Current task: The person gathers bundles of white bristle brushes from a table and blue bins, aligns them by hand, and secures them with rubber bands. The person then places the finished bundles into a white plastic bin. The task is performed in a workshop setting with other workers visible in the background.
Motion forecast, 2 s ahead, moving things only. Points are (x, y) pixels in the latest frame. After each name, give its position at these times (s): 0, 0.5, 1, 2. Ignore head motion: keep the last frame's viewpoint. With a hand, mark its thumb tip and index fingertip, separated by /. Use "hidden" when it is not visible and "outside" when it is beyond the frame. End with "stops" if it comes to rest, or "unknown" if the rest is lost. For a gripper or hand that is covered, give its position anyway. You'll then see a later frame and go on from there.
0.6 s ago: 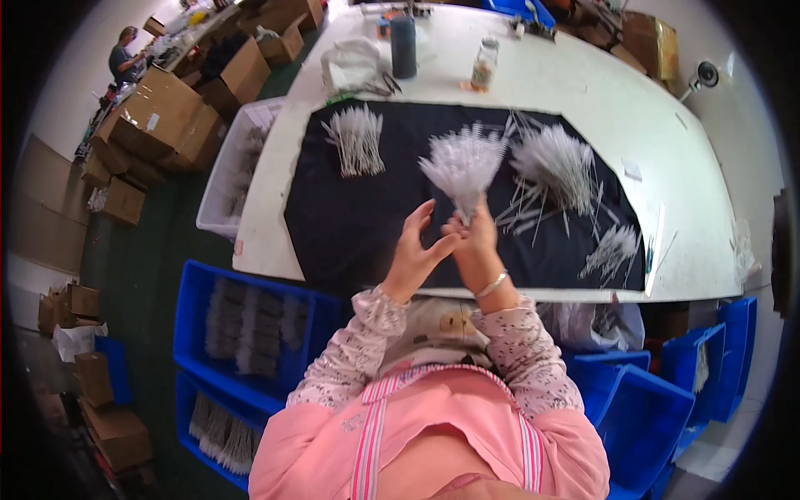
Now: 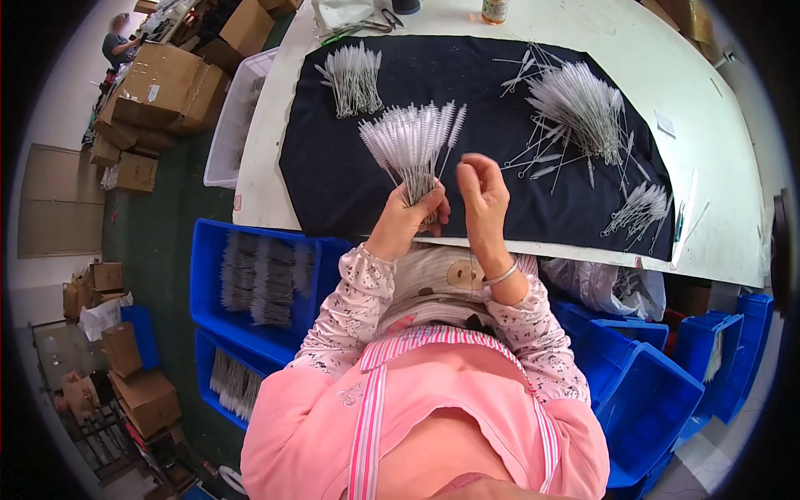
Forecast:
bundle of white bristle brushes: (414, 152) (443, 165) (464, 149) (474, 136)
left hand: (439, 190)/(445, 193) (462, 214)/(465, 187) (479, 185)/(483, 176) (483, 174)/(489, 168)
right hand: (459, 169)/(464, 160) (474, 168)/(472, 175) (489, 158)/(483, 157) (489, 147)/(485, 146)

